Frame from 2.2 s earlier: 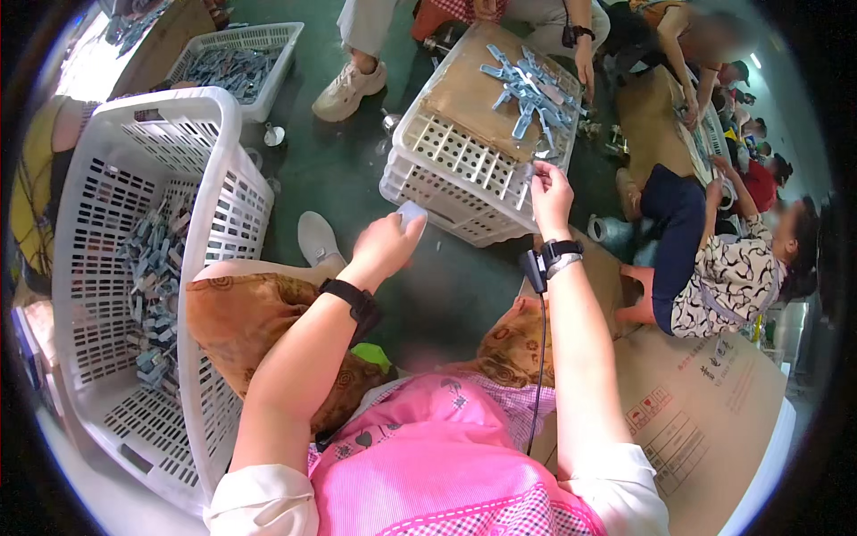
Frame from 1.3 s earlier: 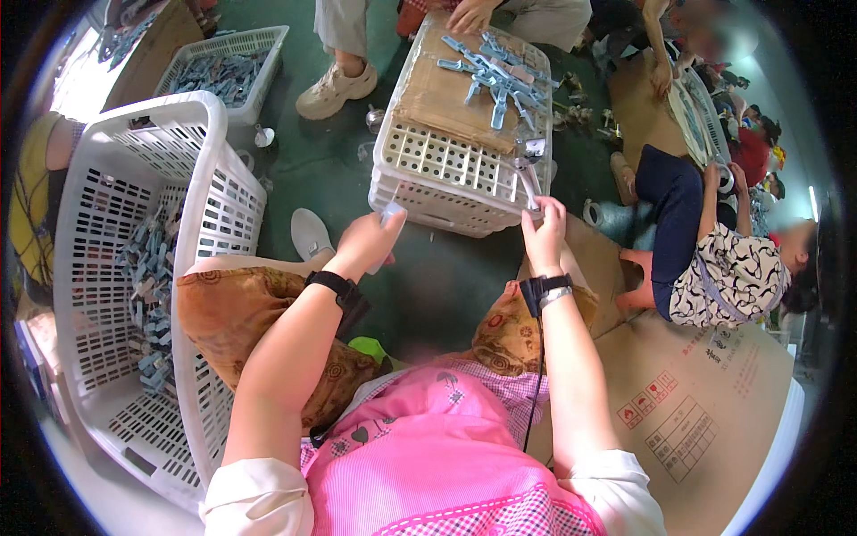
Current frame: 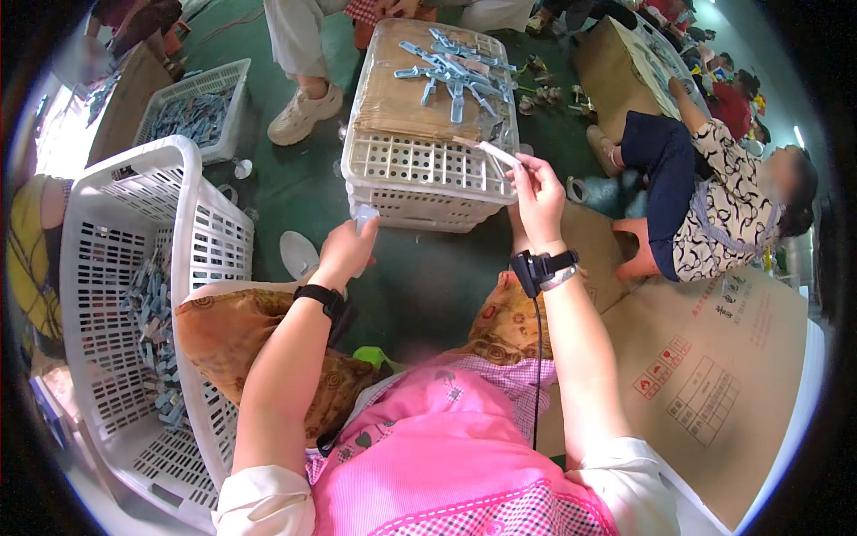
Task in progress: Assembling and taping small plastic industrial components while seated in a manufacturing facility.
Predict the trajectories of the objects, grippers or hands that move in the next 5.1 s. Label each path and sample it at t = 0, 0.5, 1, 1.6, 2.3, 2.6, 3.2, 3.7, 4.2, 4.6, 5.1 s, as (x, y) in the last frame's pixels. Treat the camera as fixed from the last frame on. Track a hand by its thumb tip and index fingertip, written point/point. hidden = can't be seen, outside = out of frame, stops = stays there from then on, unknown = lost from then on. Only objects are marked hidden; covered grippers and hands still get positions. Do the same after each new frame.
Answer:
roll of clear tape: (364, 221) (360, 225) (359, 224) (361, 236) (354, 240) (360, 230) (358, 221) (357, 226) (359, 229) (363, 223) (348, 224)
slim white stick tool: (495, 153) (539, 179) (547, 186) (542, 188) hidden hidden hidden hidden hidden hidden hidden
left hand: (376, 217)/(364, 240) (374, 215)/(362, 235) (370, 215)/(362, 231) (363, 216)/(352, 221) (354, 216)/(347, 217) (360, 219)/(351, 220) (355, 217)/(354, 204) (350, 218)/(352, 206) (356, 208)/(342, 195) (363, 185)/(349, 171) (355, 185)/(331, 179)
right hand: (518, 168)/(517, 158) (556, 202)/(559, 192) (568, 202)/(569, 198) (548, 203)/(555, 199) (554, 148)/(551, 138) (525, 150)/(522, 140) (519, 174)/(518, 158) (518, 178)/(517, 162) (510, 187)/(509, 171) (503, 193)/(504, 177) (427, 216)/(424, 193)

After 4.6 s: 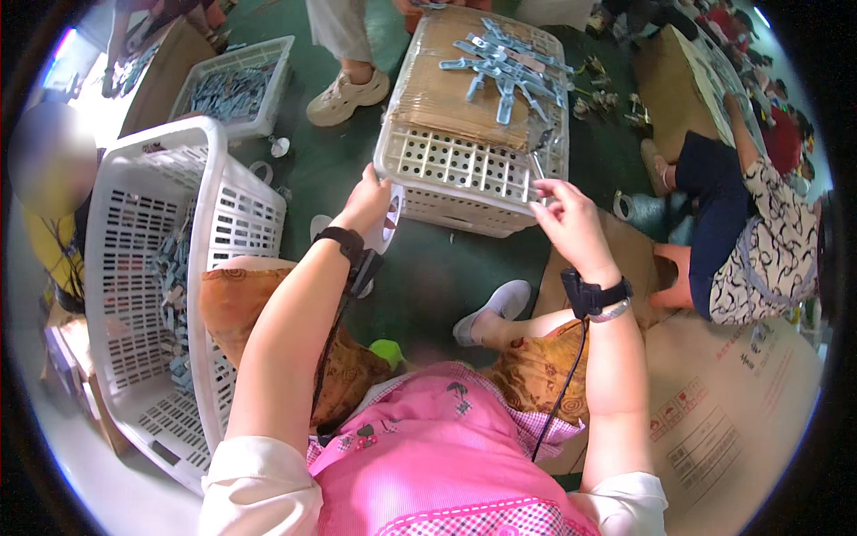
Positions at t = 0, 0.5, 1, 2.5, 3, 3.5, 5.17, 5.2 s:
roll of clear tape: (387, 218) (370, 219) (370, 220) (370, 194) (374, 208) (372, 200) (363, 209) (363, 207)
left hand: (389, 179)/(376, 162) (379, 180)/(356, 170) (382, 201)/(357, 176) (424, 277)/(433, 212) (413, 252)/(426, 223) (411, 232)/(422, 217) (404, 223)/(400, 217) (404, 224)/(400, 217)
right hand: (535, 206)/(538, 188) (450, 224)/(449, 198) (458, 230)/(456, 204) (422, 278)/(417, 235) (413, 263)/(416, 251) (404, 250)/(408, 243) (418, 219)/(413, 195) (419, 218)/(413, 194)

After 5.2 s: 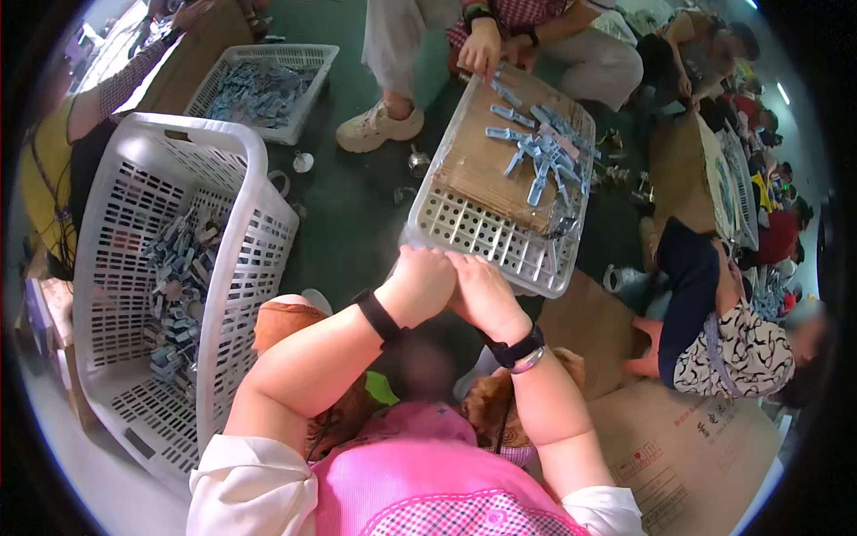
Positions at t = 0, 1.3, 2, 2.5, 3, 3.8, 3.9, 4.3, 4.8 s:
roll of clear tape: (399, 260) (436, 262) (427, 260) (423, 259) (424, 259) (424, 254) stops
left hand: (435, 285)/(432, 277) (430, 310)/(435, 307) (418, 317)/(419, 317) (411, 316)/(411, 317) (413, 317)/(413, 319) (416, 285)/(418, 281) (418, 280)/(420, 276) (423, 288)/(422, 278) (419, 286)/(418, 283)
right hand: (450, 283)/(450, 261) (451, 294)/(451, 285) (444, 296)/(443, 290) (440, 295)/(438, 290) (440, 295)/(441, 290) (437, 273)/(438, 260) (438, 273)/(436, 255) (440, 281)/(436, 264) (440, 281)/(436, 264)

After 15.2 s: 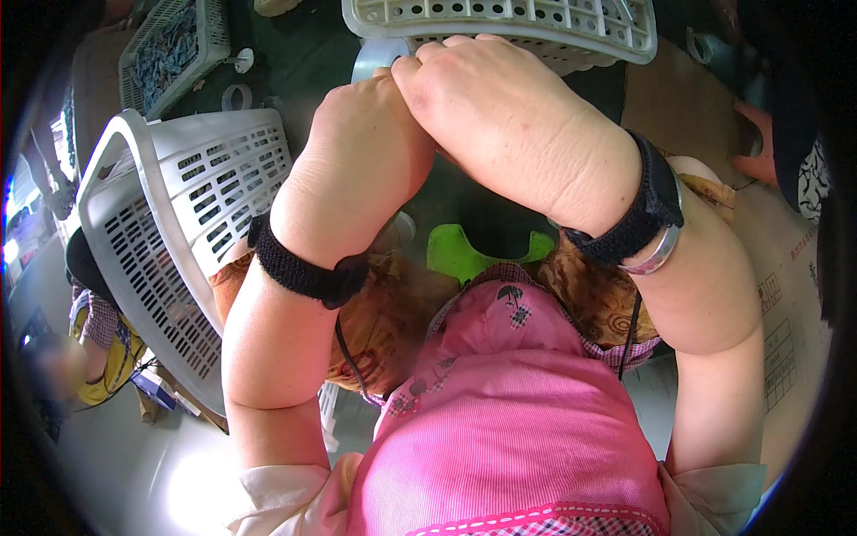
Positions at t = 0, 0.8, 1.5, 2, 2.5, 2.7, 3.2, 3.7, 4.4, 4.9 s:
roll of clear tape: (378, 60) (377, 62) (374, 73) (383, 60) (389, 80) (390, 79) (392, 77) (395, 76) (379, 92) (392, 99)
dark-handled scissors: hidden hidden outside outside outside outside outside outside (573, 9) (566, 10)

